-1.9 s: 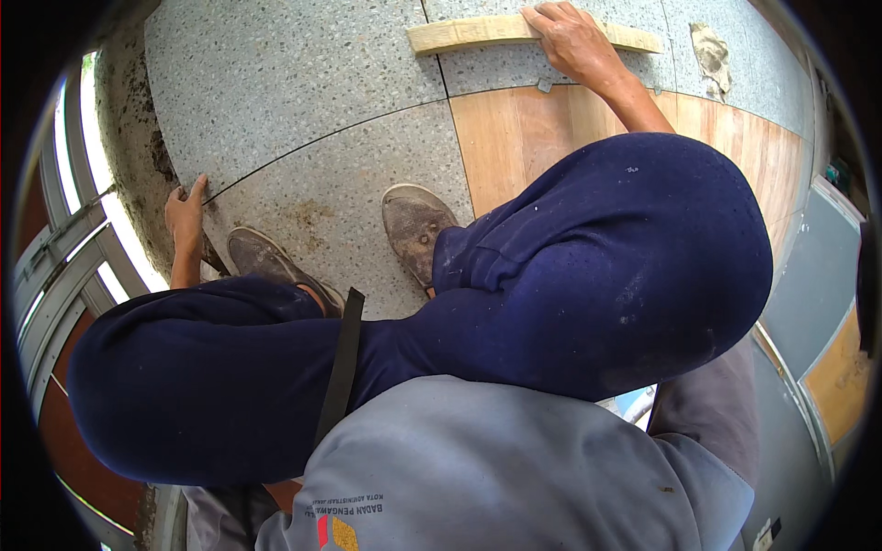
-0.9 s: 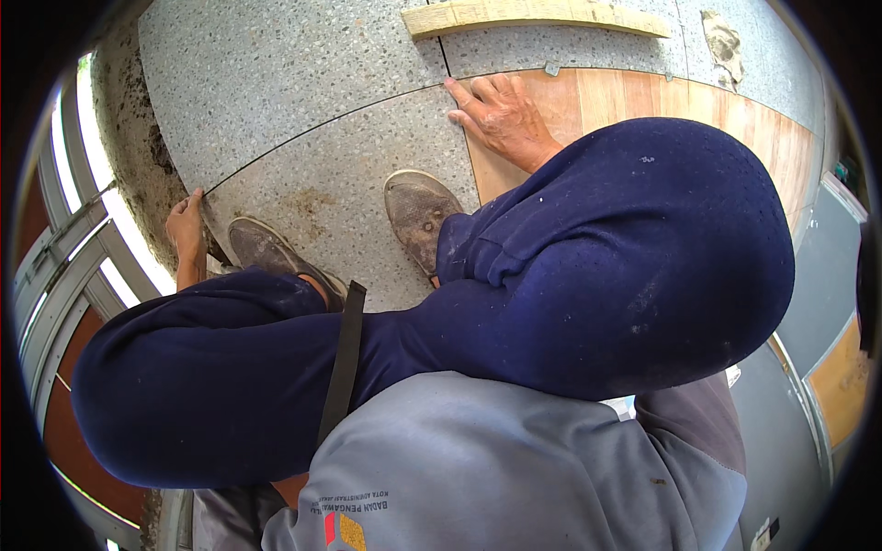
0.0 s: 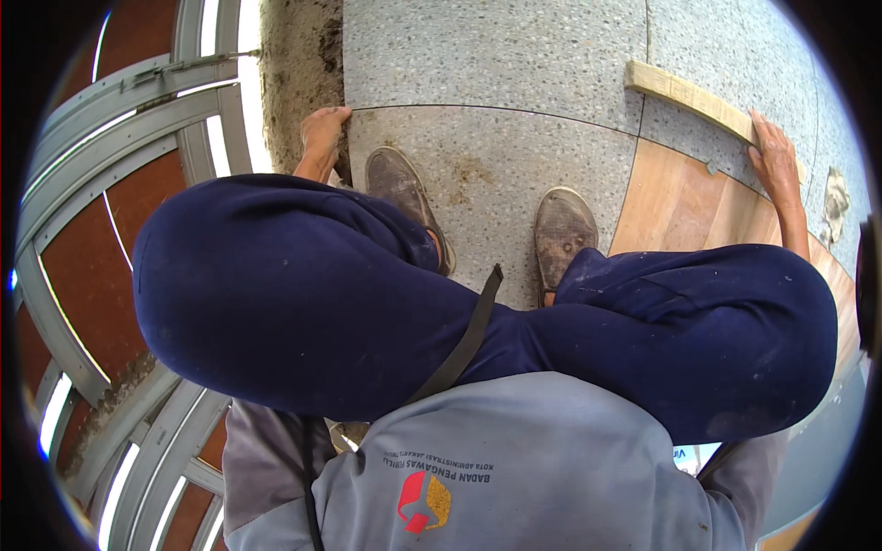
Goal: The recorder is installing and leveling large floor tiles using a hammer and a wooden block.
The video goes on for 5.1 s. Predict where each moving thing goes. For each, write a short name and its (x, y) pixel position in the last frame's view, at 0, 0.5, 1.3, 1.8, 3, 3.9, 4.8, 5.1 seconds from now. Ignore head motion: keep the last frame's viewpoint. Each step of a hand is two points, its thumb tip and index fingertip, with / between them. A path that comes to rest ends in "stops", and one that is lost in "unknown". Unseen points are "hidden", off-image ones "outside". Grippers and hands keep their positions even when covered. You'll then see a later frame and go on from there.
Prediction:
long wooden block: (724, 114) (723, 113) (733, 118) (733, 118) (735, 85) (721, 68) (675, 19) (685, 16)
left hand: (349, 108)/(348, 109) (360, 109)/(350, 112) (355, 114)/(341, 120) (354, 105)/(339, 107) (341, 115)/(344, 117) (354, 98)/(342, 92) stops
right hand: (758, 146)/(755, 108) (757, 146)/(753, 112) (776, 278)/(788, 286) (748, 156)/(764, 131) (744, 102)/(740, 79) (743, 96)/(739, 64) (699, 33)/(691, 10) (709, 29)/(709, 26)

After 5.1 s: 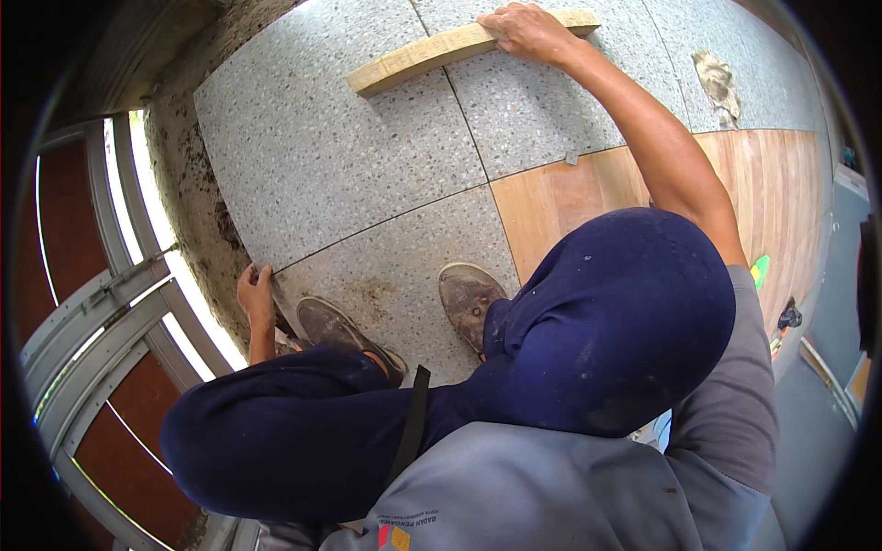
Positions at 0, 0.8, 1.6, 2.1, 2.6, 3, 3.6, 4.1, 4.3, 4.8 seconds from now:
long wooden block: (473, 39) (457, 51) stops
left hand: (266, 266)/(253, 264) (262, 264)/(241, 259) (322, 249)/(300, 220) (303, 251)/(277, 230) (292, 283)/(266, 272) (296, 297)/(277, 284) (295, 287)/(276, 272) (294, 281)/(276, 268) stops
right hand: (502, 32)/(501, 28) (690, 155)/(700, 159) (654, 197)/(663, 186) (476, 30)/(485, 18) outside outside outside (430, 5)/(437, 5) (420, 19)/(430, 18) (503, 204)/(489, 177)

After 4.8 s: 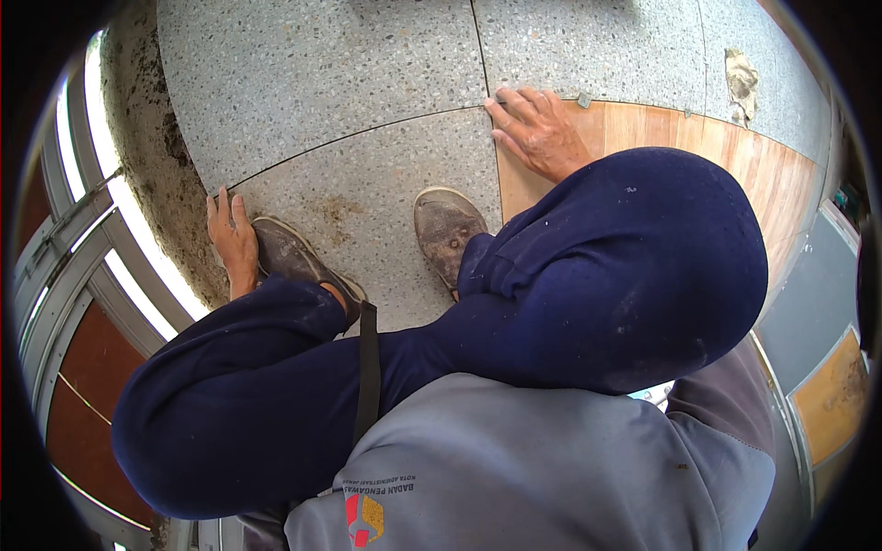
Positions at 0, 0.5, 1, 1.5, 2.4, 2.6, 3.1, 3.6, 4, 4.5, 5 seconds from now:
long wooden block: outside outside outside outside outside outside outside (302, 0) outside outside outside
yellow-handled hammer: hidden hidden hidden hidden hidden hidden hidden hidden hidden (635, 212) (625, 82)
left hand: (238, 198)/(223, 185) (247, 195)/(227, 185) (248, 198)/(223, 192) (244, 190)/(216, 187) (243, 197)/(220, 195) (245, 189)/(220, 189) (249, 191)/(222, 189) (250, 192)/(222, 189) (169, 146)/(156, 112) outside (325, 11)/outside
right hand: (498, 131)/(488, 100) (509, 137)/(497, 107) (505, 137)/(498, 104) (495, 136)/(490, 107) outside outside outside outside (644, 111)/(647, 120) (612, 212)/(627, 219) (612, 93)/(614, 88)

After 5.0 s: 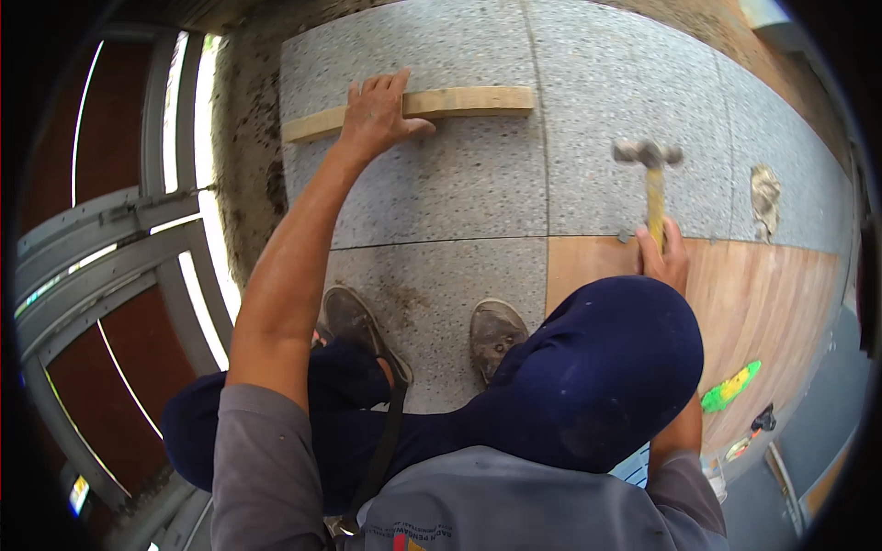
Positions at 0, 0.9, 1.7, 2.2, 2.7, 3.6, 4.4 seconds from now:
yellow-handled hammer: (655, 220) (379, 119) (352, 119) (349, 122) (349, 116) (349, 116) (347, 105)
left hand: (427, 124)/(403, 70) (327, 140)/(330, 117) (313, 140)/(316, 120) (320, 142)/(319, 124) (315, 132)/(312, 126) stops
right hand: (644, 231)/(646, 225) (403, 129)/(376, 102) (376, 131)/(347, 105) (371, 130)/(341, 106) (365, 126)/(336, 106) (365, 125)/(336, 106) (363, 120)/(334, 99)

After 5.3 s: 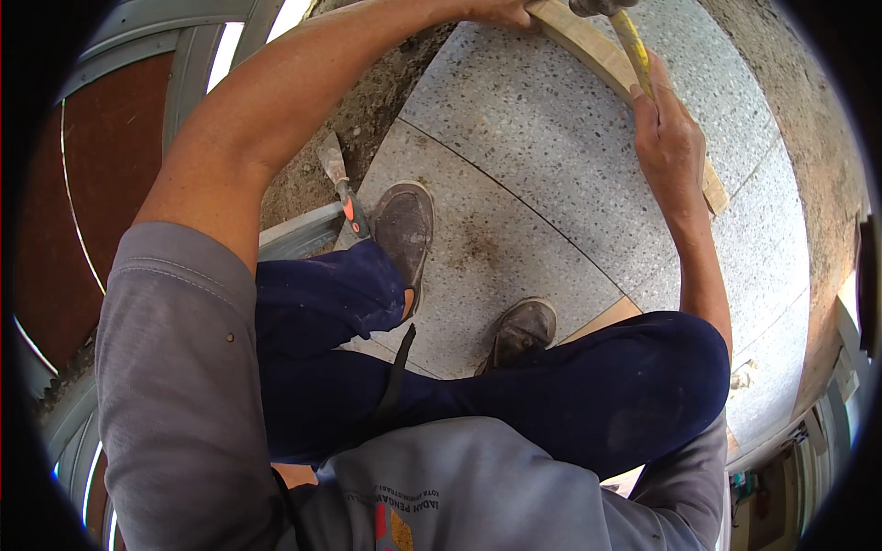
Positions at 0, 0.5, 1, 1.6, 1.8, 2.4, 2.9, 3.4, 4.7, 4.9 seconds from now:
yellow-handled hammer: (644, 76) (752, 251) (726, 235) (690, 181) (685, 179) (717, 238) (723, 288) stops
left hand: (526, 13)/(535, 4) (519, 16)/outside (532, 27)/(560, 9) (579, 65)/(605, 51) (573, 67)/(601, 55) (576, 67)/(601, 53) (606, 109)/(637, 74) (601, 101)/(636, 77) (601, 73)/(641, 58) (611, 93)/(639, 70)
right hand: (640, 92)/(647, 53) (745, 245)/(747, 238) (712, 244)/(738, 227) (670, 204)/(698, 171) (668, 209)/(694, 171) (707, 233)/(724, 212) (727, 276)/(730, 270) (745, 135)/(757, 133) (688, 244)/(708, 230) (629, 278)/(651, 260)

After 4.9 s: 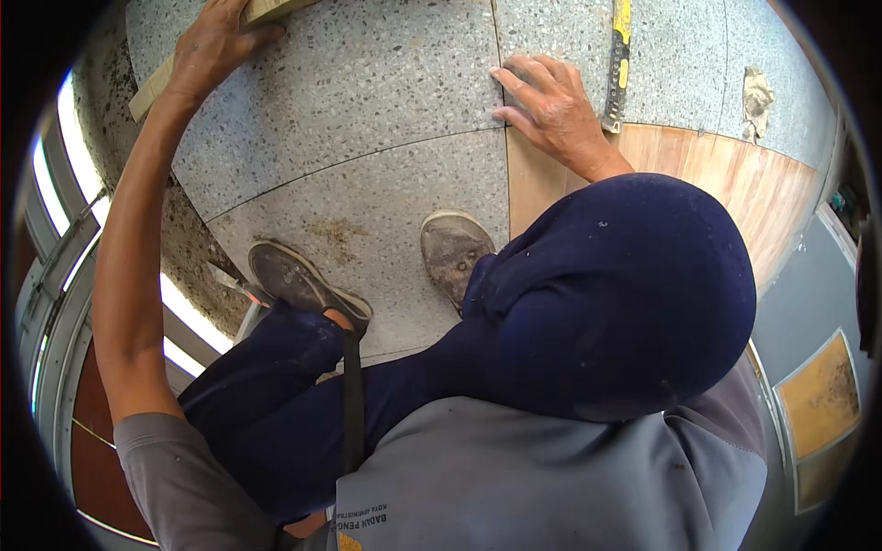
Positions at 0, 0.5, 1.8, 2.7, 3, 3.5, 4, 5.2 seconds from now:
long wooden block: (262, 8) (263, 1) (280, 5) stops
yellow-handled hammer: (622, 34) (622, 34) outside outside outside outside outside (619, 12)
left hand: (269, 25)/outside (267, 25)/outside (275, 26)/outside (266, 31)/(253, 8) (273, 28)/(258, 6) (240, 46)/(229, 27) (227, 50)/(227, 25) (242, 50)/(227, 26)
right hand: (501, 109)/(496, 71) (506, 122)/(501, 73) (473, 27)/outside (463, 33)/outside (444, 28)/outside (440, 28)/outside (436, 27)/outside (601, 19)/(595, 16)

